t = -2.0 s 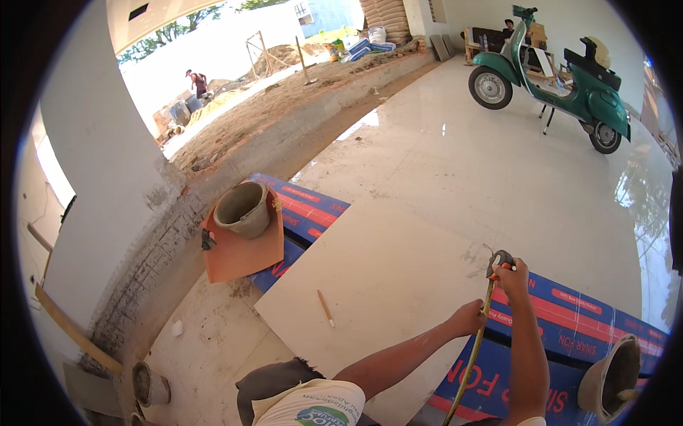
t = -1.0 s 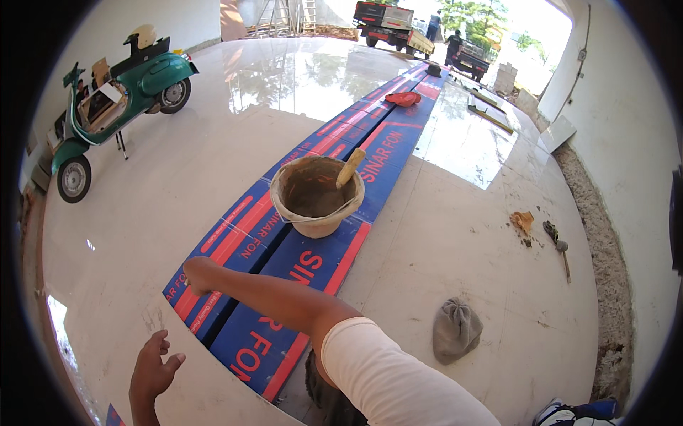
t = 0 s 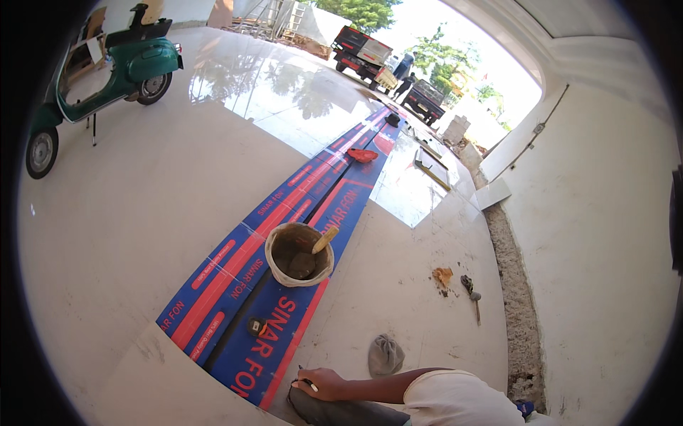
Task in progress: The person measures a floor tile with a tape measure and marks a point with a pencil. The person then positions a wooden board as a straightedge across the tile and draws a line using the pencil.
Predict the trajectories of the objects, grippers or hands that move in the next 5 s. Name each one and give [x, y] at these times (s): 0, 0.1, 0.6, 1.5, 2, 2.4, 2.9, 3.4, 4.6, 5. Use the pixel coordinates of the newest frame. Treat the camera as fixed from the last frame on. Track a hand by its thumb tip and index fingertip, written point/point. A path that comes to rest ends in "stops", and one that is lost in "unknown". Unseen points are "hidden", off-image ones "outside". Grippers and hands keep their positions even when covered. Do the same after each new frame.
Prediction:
black marker pen with white end: [307, 382] [320, 387] outside hidden hidden hidden hidden hidden hidden hidden
right hand: [300, 384]/[306, 382] [311, 391]/[318, 388] outside/[369, 424] unknown

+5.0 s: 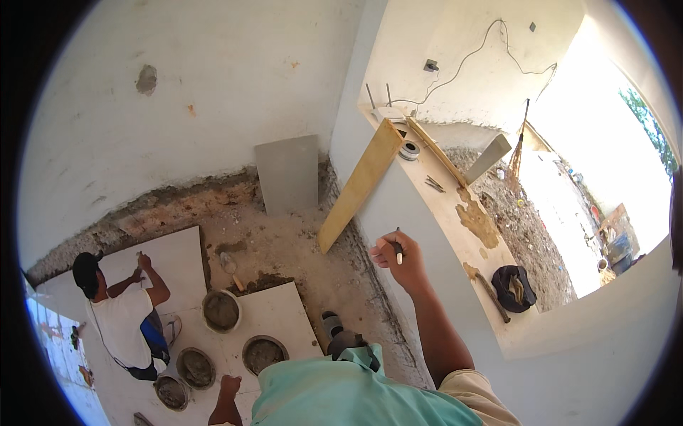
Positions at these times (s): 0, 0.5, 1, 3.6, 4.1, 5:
black marker pen with white end: [398, 248] [405, 137] hidden hidden hidden hidden
long wooden board: [360, 184] [361, 187] [355, 193] outside outside outside
left hand: [243, 378]/[238, 382] [311, 391]/[314, 399] [341, 400]/[348, 405] outside unknown
right hand: [380, 241]/[378, 246] [398, 136]/[406, 133] [386, 148]/[387, 138] unknown

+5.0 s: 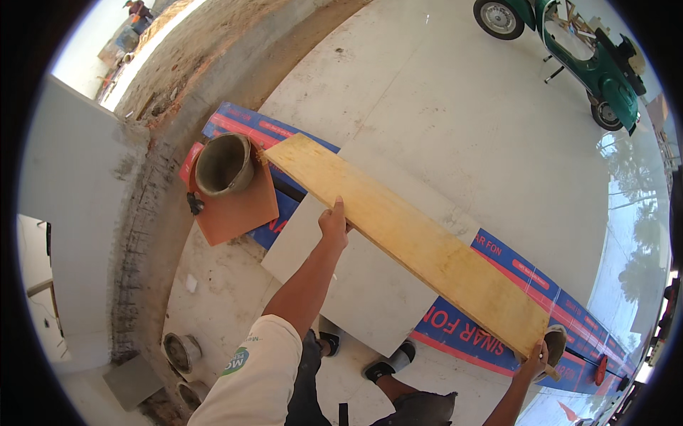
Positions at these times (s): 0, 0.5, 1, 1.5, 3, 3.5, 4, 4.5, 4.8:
black marker pen with white end: hidden hidden [525, 288] [510, 281] [512, 291] stops
long wooden board: [411, 236] [418, 201] [424, 203] [420, 211] [406, 196] [410, 191] [402, 195] [419, 208] [423, 211]
left hand: [339, 198]/[343, 206] [365, 180]/[367, 183] [346, 178]/[344, 186] [348, 180]/[342, 179] [419, 199]/[416, 178] unknown
right hand: [542, 342]/[542, 340] [531, 288]/[531, 286] [518, 282]/[521, 281] [502, 279]/[518, 281] [497, 290]/[512, 284] [499, 291]/[514, 284] [500, 291]/[515, 284] [501, 287]/[516, 282] [507, 286]/[518, 290]

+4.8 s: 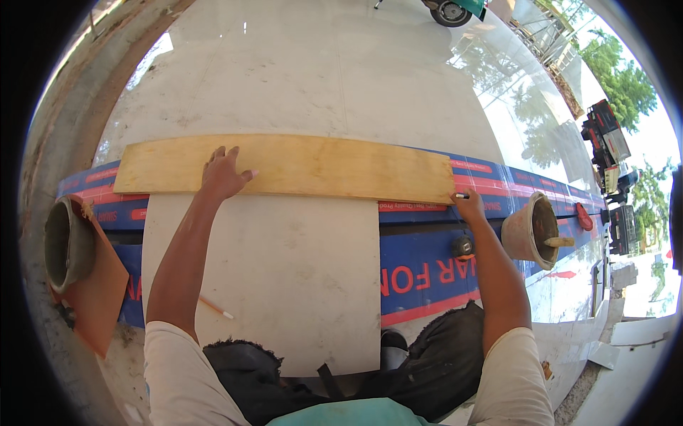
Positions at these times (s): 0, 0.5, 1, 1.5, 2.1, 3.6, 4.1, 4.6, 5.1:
left hand: [250, 170]/[235, 148] [338, 234]/[310, 208] [348, 246]/[342, 224] [256, 211]/[242, 182] unknown

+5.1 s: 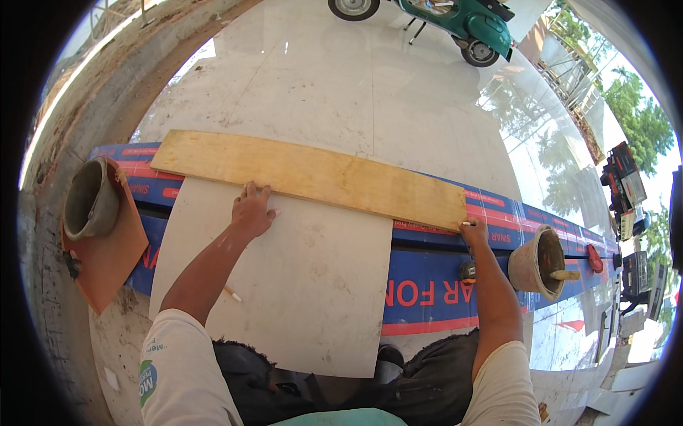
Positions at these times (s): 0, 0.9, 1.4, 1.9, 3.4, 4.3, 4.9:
black marker pen with white end: [470, 224] [480, 188] [465, 201] [474, 219] [473, 218] [472, 222] [473, 211]
long wooden board: [315, 175] [303, 167] [314, 172] [300, 170] [295, 175] [310, 179] [307, 179]
left hand: [276, 213]/[266, 186] [254, 192]/[244, 180] [185, 182]/[177, 183] [175, 180]/[171, 189] [182, 172]/[180, 183] [176, 173]/[173, 181] [165, 175]/[163, 185]
right hand: [457, 224]/[463, 224] [468, 179]/[471, 188] [454, 197]/[460, 200] [462, 220]/[476, 215] [461, 221]/[471, 219] [458, 222]/[469, 219] [461, 209]/[473, 208]

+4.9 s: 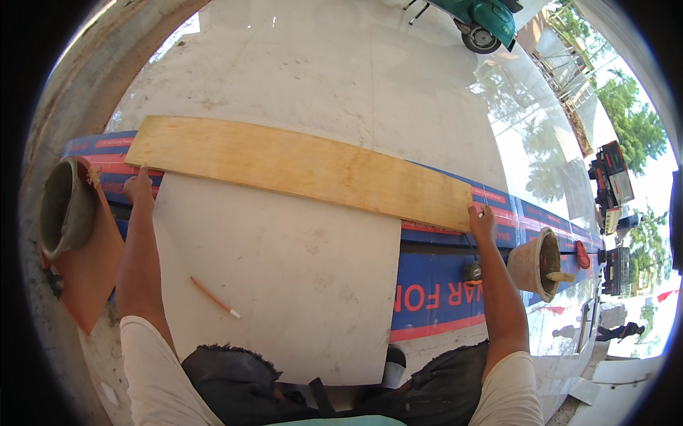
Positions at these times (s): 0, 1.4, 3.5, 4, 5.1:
black marker pen with white end: [480, 211] [350, 244] [287, 205] [354, 223] [426, 234]
long wooden board: [306, 167] [301, 149] [311, 161] stops
left hand: [148, 165]/[145, 176] [276, 180]/[277, 173] [274, 178]/[272, 170] [265, 178]/[265, 168] [265, 178]/[259, 167]
right hand: [469, 208]/[480, 207] [345, 254]/[353, 253] [285, 224]/[289, 215] [350, 233]/[354, 225] [419, 226]/[413, 228]

